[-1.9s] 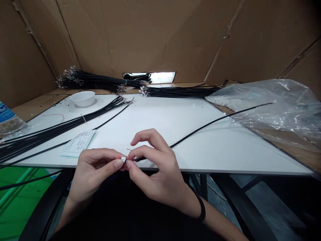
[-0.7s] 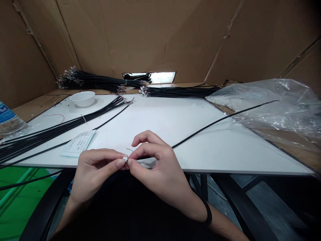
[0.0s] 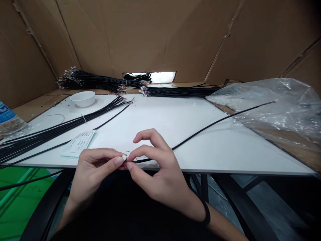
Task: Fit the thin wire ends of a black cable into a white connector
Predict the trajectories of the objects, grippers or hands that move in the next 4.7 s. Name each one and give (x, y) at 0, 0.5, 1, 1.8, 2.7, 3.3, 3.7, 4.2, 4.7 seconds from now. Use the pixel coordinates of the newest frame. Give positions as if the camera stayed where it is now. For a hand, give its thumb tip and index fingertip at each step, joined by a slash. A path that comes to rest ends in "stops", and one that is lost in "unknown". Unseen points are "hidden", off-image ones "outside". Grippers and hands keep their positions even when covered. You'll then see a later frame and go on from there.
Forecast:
black cable with thin wire ends: (202, 131) (201, 131) (201, 131) (202, 133) (203, 136) (204, 136) (205, 135) stops
left hand: (125, 155)/(127, 160) (125, 154)/(126, 157) (124, 154)/(126, 161) (126, 158)/(128, 168) (127, 161)/(129, 173) (126, 159)/(129, 171) (128, 161)/(132, 171) (128, 162)/(131, 173) (129, 159)/(132, 171)
right hand: (131, 161)/(129, 166) (134, 158)/(129, 167) (133, 159)/(127, 166) (134, 158)/(129, 162) (132, 161)/(128, 166) (134, 161)/(128, 165) (133, 161)/(132, 173) (135, 163)/(140, 180) (140, 157)/(136, 164)

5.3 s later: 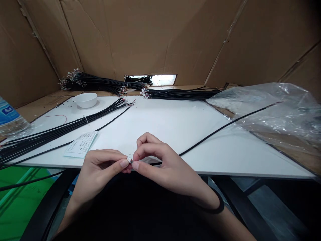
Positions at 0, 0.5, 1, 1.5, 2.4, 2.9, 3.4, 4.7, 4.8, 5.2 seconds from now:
black cable with thin wire ends: (206, 138) (206, 138) (205, 139) (204, 145) (202, 145) (201, 146) (202, 148) (204, 142) stops
small white connector: (129, 159) (129, 159) (129, 159) (128, 160) (125, 160) (126, 162) (125, 163) (122, 166) (120, 167) (121, 170)
left hand: (131, 159)/(132, 171) (130, 159)/(133, 170) (129, 159)/(130, 172) (130, 161)/(132, 173) (127, 156)/(128, 150) (129, 160)/(129, 168) (126, 157)/(126, 166) (126, 157)/(128, 153) (122, 152)/(124, 150) (124, 157)/(125, 157)
right hand: (131, 162)/(132, 168) (131, 165)/(133, 171) (134, 162)/(135, 171) (133, 162)/(131, 168) (131, 161)/(130, 168) (131, 164)/(128, 167) (134, 163)/(124, 168) (130, 164)/(134, 170) (130, 163)/(135, 170) (126, 166)/(133, 172)

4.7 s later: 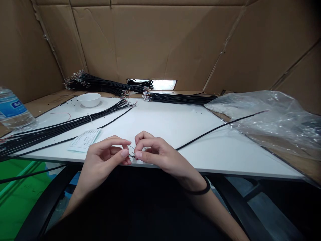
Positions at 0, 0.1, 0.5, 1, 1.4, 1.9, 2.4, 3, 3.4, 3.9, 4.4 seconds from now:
black cable with thin wire ends: (202, 135) (202, 135) (201, 135) (201, 135) (201, 132) (200, 132) (201, 141) (201, 141) (202, 144) (204, 145) (204, 142)
small white connector: (126, 157) (125, 158) (125, 161) (127, 159) (129, 157) (128, 152) (131, 149) stops
left hand: (130, 149)/(132, 145) (126, 145)/(127, 144) (128, 150)/(129, 150) (131, 148)/(131, 158) (131, 148)/(131, 155) (130, 147)/(127, 162) (132, 142)/(127, 159) (135, 144)/(128, 163) (133, 145)/(131, 161) stops
right hand: (134, 155)/(137, 161) (134, 154)/(138, 161) (131, 155)/(136, 163) (132, 151)/(134, 164) (135, 146)/(144, 160) (136, 147)/(141, 159) (139, 149)/(143, 162) (139, 150)/(142, 162) (139, 149)/(140, 160) (139, 151)/(136, 156) (143, 148)/(139, 157)

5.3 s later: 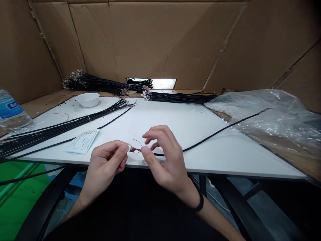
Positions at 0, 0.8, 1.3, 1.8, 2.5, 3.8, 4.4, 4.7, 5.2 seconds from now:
black cable with thin wire ends: (204, 139) (200, 135) (202, 138) (202, 139) (203, 135) (202, 130) stops
small white connector: (129, 148) (129, 170) hidden hidden (130, 153) (131, 158) (131, 157) (131, 158) (135, 159)
left hand: (128, 143)/(130, 155) (130, 170)/(135, 166) (129, 161)/(132, 166) (130, 157)/(131, 158) (133, 156)/(134, 150) (136, 159)/(133, 156) (138, 158)/(132, 155) (137, 158)/(131, 156) (134, 156)/(136, 159)
right hand: (143, 148)/(141, 141) (140, 162)/(143, 171) (139, 159)/(140, 168) (139, 155)/(138, 164) (140, 151)/(136, 156) (142, 156)/(138, 158) (142, 154)/(142, 162) (145, 158)/(142, 165) (143, 156)/(141, 166)

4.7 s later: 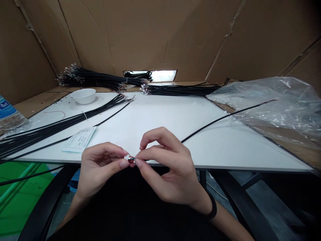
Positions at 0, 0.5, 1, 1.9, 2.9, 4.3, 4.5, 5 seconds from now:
small white connector: (127, 158) (131, 159) (130, 156) (129, 155) stops
left hand: (133, 158)/(127, 156) (131, 155)/(132, 159) (130, 149)/(131, 158) (130, 148)/(131, 158) (133, 152)/(134, 148) (129, 150)/(132, 160) (129, 151)/(131, 163) (132, 152)/(130, 166)
right hand: (141, 158)/(137, 167) (139, 156)/(137, 166) (137, 151)/(134, 156) (137, 151)/(133, 154) (139, 148)/(137, 154) (140, 149)/(136, 155) (138, 150)/(135, 156) (139, 150)/(134, 159)

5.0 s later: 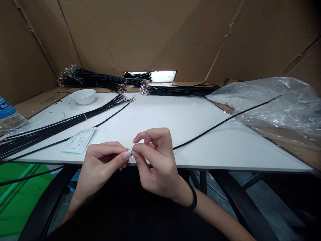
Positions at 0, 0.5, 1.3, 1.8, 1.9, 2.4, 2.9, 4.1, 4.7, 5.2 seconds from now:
small white connector: (129, 153) (128, 150) (127, 149) (127, 148) (127, 147) (130, 147) (130, 149) (124, 154) (125, 152) (124, 149)
left hand: (132, 153)/(130, 167) (128, 149)/(130, 158) (127, 148)/(128, 159) (126, 145)/(128, 154) (126, 145)/(129, 153) (128, 146)/(133, 147) (126, 145)/(132, 148) (122, 152)/(127, 157) (127, 153)/(128, 157) (127, 150)/(125, 158)
right hand: (139, 151)/(133, 159) (138, 150)/(134, 152) (140, 149)/(133, 152) (140, 144)/(136, 147) (140, 143)/(136, 147) (138, 144)/(134, 146) (137, 145)/(132, 148) (133, 153)/(128, 154) (133, 151)/(132, 155) (126, 160)/(135, 159)

